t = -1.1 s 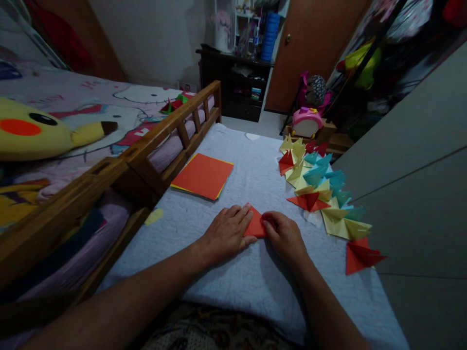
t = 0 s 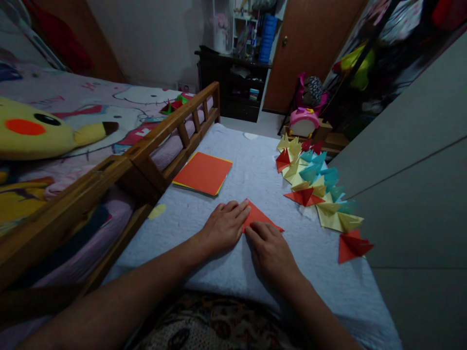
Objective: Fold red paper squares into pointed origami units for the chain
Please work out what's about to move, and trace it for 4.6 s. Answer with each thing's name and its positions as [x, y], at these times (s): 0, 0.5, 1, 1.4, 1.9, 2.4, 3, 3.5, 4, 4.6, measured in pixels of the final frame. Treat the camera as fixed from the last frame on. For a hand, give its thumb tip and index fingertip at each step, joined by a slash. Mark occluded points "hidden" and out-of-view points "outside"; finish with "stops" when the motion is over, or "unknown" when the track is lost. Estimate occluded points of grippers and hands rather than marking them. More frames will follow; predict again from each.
left hand: [243, 223]/[251, 210] [219, 226]/[232, 211] [223, 248]/[230, 232] [218, 248]/[225, 235] [216, 247]/[225, 235] [229, 247]/[236, 233] [212, 245]/[218, 237] [210, 245]/[214, 239] [224, 231]/[225, 222] [228, 224]/[231, 227]
right hand: [253, 241]/[243, 231] [243, 249]/[239, 232] [237, 253]/[233, 231] [252, 250]/[248, 231] [287, 250]/[281, 234] [257, 251]/[248, 234] [235, 256]/[234, 233] [289, 248]/[284, 237] [268, 226]/[263, 208] [273, 219]/[269, 221]

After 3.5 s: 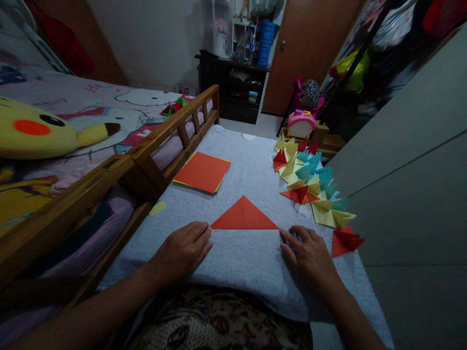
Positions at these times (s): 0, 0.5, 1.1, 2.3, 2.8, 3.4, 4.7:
left hand: [209, 240]/[212, 235] [222, 227]/[223, 219] [226, 219]/[229, 223] [229, 215]/[232, 200] [241, 232]/[249, 220] stops
right hand: [284, 243]/[279, 233] [264, 222]/[259, 205] [269, 215]/[264, 217] [264, 213]/[265, 217] [264, 212]/[264, 215] [265, 210]/[268, 204] [266, 210]/[269, 204]

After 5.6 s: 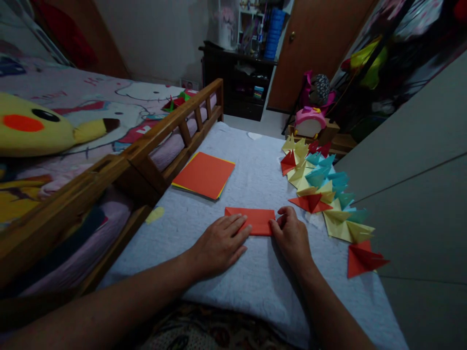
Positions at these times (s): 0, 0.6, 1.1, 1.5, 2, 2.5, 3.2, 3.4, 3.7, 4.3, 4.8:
left hand: [244, 246]/[251, 229] [243, 246]/[250, 228] [243, 245]/[248, 225] [243, 244]/[248, 224] [243, 245]/[248, 225] [245, 250]/[251, 228] [226, 261]/[237, 233] [221, 258]/[228, 237] [227, 251]/[230, 238] [223, 253]/[228, 238] [220, 250]/[225, 239]
right hand: [273, 220]/[276, 214] [274, 219]/[276, 214] [274, 219]/[277, 214] [274, 220]/[276, 214] [275, 219]/[277, 213] [268, 226]/[261, 227] [251, 246]/[242, 235] [240, 255]/[235, 234] [235, 257]/[234, 234] [247, 254]/[244, 235] [283, 251]/[277, 236]

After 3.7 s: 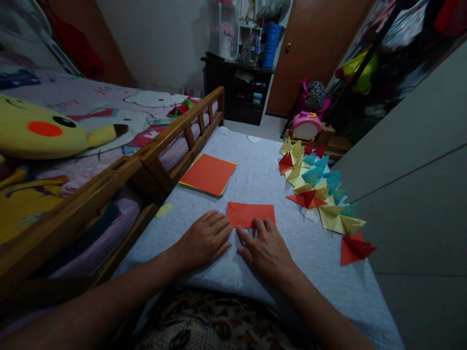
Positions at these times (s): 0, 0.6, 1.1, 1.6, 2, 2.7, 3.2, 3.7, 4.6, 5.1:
red origami paper sheet: [250, 215] [250, 214] [251, 216] [248, 216] [246, 220] [247, 225] [253, 220] stops
left hand: [230, 242]/[233, 231] [226, 244]/[231, 231] [224, 242]/[229, 231] [228, 232]/[229, 210] [230, 232]/[231, 203] [231, 232]/[242, 209] [235, 235]/[239, 208] [231, 245]/[238, 251] [234, 220]/[233, 219] [233, 218]/[232, 201]
right hand: [238, 247]/[237, 227] [249, 245]/[246, 228] [282, 243]/[277, 230] [262, 221]/[261, 200] [257, 209]/[252, 208] [257, 220]/[249, 217] [270, 223]/[260, 223] [276, 241]/[261, 232] [275, 231]/[270, 233] [274, 226]/[274, 216]

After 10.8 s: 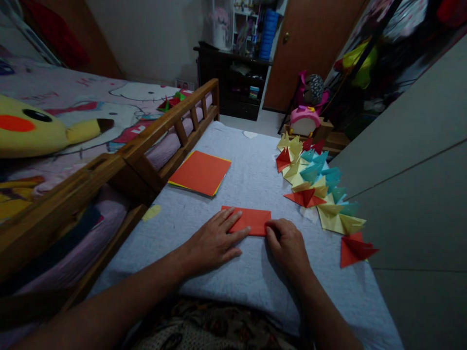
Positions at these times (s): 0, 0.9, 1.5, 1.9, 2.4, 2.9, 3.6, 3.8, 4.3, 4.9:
red origami paper sheet: [249, 221] [246, 219] [244, 221] [245, 220] [245, 222] [245, 222] [253, 217] [254, 217] [261, 213] [253, 217]
left hand: [238, 251]/[248, 230] [232, 252]/[243, 231] [213, 246]/[219, 236] [222, 250]/[229, 236] [216, 245]/[223, 236] [215, 238]/[217, 224] [229, 226]/[226, 190] [235, 222]/[239, 190] [239, 216]/[242, 219] [239, 223]/[238, 225]
right hand: [269, 228]/[264, 227] [252, 244]/[245, 232] [232, 257]/[230, 230] [234, 260]/[235, 232] [269, 257]/[266, 238] [281, 241]/[278, 231] [279, 213]/[278, 212] [283, 210]/[285, 207] [293, 215]/[290, 215] [272, 225]/[265, 219]

